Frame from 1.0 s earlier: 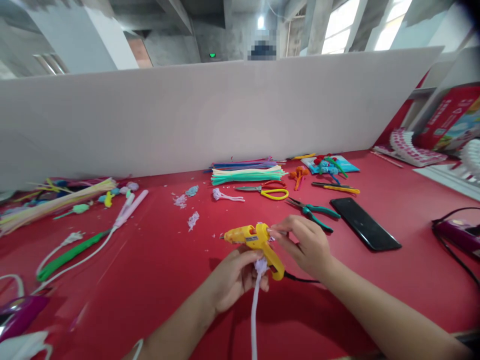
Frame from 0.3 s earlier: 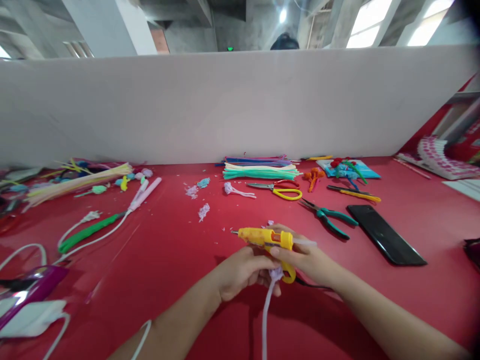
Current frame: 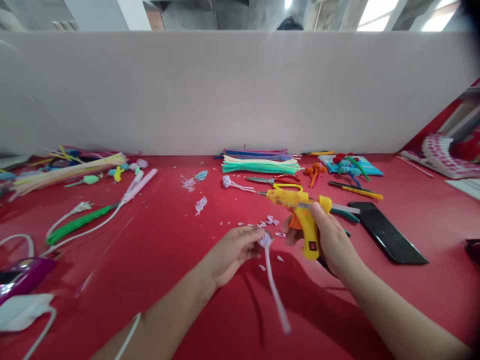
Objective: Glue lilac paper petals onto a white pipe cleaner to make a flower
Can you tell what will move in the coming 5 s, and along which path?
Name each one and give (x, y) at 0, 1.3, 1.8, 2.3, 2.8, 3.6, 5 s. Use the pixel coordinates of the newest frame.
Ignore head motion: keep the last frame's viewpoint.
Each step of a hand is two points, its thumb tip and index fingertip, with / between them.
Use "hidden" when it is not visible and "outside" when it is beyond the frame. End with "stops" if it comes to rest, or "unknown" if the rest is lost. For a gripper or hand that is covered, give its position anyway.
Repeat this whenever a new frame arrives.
yellow hot glue gun: (301, 208) (285, 244) (285, 243) (285, 244) (284, 245) (293, 204) (290, 207)
white pipe cleaner with lilac petals: (271, 280) (256, 251) (256, 251) (256, 250) (255, 246) (259, 248) (261, 262)
left hand: (265, 231)/(269, 238) (241, 212)/(240, 221) (241, 212)/(240, 221) (241, 212)/(240, 222) (240, 212)/(240, 219) (244, 215)/(241, 221) (250, 220)/(249, 226)
right hand: (308, 205)/(287, 220) (275, 252)/(281, 253) (274, 252)/(277, 251) (274, 252)/(275, 250) (274, 252)/(285, 258) (294, 211)/(303, 222) (283, 234)/(275, 227)

